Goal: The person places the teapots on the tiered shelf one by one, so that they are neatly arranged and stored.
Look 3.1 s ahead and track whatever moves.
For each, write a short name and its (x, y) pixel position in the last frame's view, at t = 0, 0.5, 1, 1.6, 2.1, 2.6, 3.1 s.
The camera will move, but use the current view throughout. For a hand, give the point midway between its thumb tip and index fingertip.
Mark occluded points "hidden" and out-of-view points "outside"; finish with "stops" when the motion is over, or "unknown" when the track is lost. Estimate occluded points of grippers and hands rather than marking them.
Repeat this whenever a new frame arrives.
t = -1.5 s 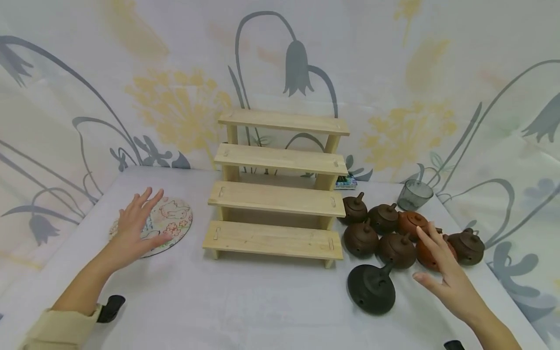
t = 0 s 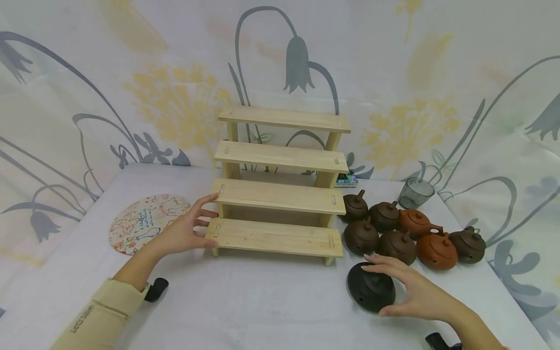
black clay teapot: (371, 287) (371, 286) (369, 286) (364, 278) (353, 244) (332, 201) (298, 162)
right hand: (370, 288) (366, 290) (365, 290) (361, 283) (352, 248) (332, 205) (298, 167)

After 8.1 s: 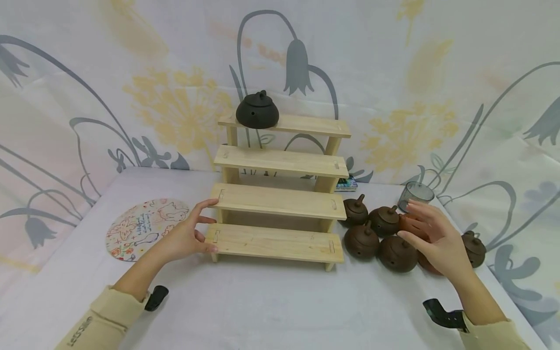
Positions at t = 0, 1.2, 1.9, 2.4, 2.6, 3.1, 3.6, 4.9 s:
dark brown clay teapot: (471, 249) (471, 249) (471, 249) (467, 251) (468, 251) (467, 250) (471, 239) (420, 197)
right hand: (405, 221) (459, 240) (466, 239) (464, 240) (464, 239) (465, 237) (469, 225) (423, 189)

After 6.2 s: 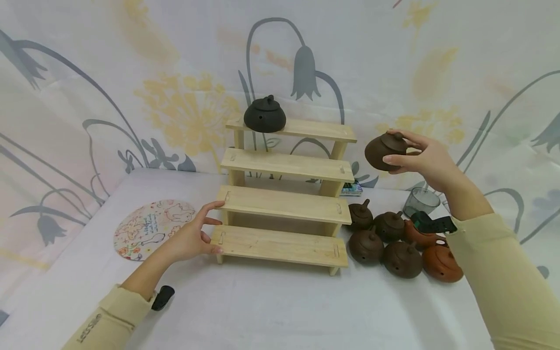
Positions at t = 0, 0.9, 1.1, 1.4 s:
dark brown clay teapot: (386, 152) (349, 125) (343, 121) (333, 120)
right hand: (386, 146) (349, 119) (342, 114) (334, 112)

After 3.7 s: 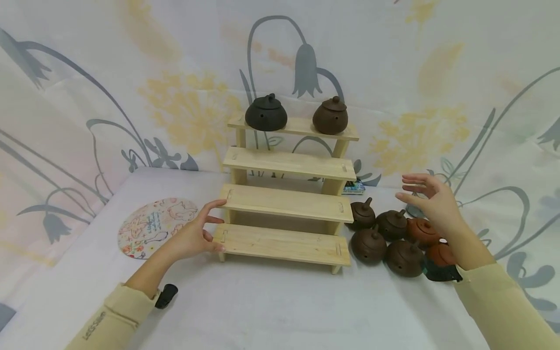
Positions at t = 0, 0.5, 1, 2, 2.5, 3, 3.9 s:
right hand: (400, 185) (420, 214) (437, 230) (452, 251) (450, 250) unknown

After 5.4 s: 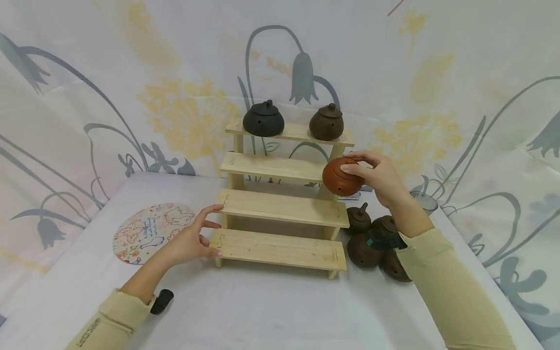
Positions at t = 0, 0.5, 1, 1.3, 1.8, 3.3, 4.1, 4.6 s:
round red clay teapot: (343, 176) (299, 165) (263, 158) (261, 157) stops
right hand: (344, 162) (300, 151) (265, 144) (270, 150) (272, 156) (398, 217) (425, 240) (429, 235)

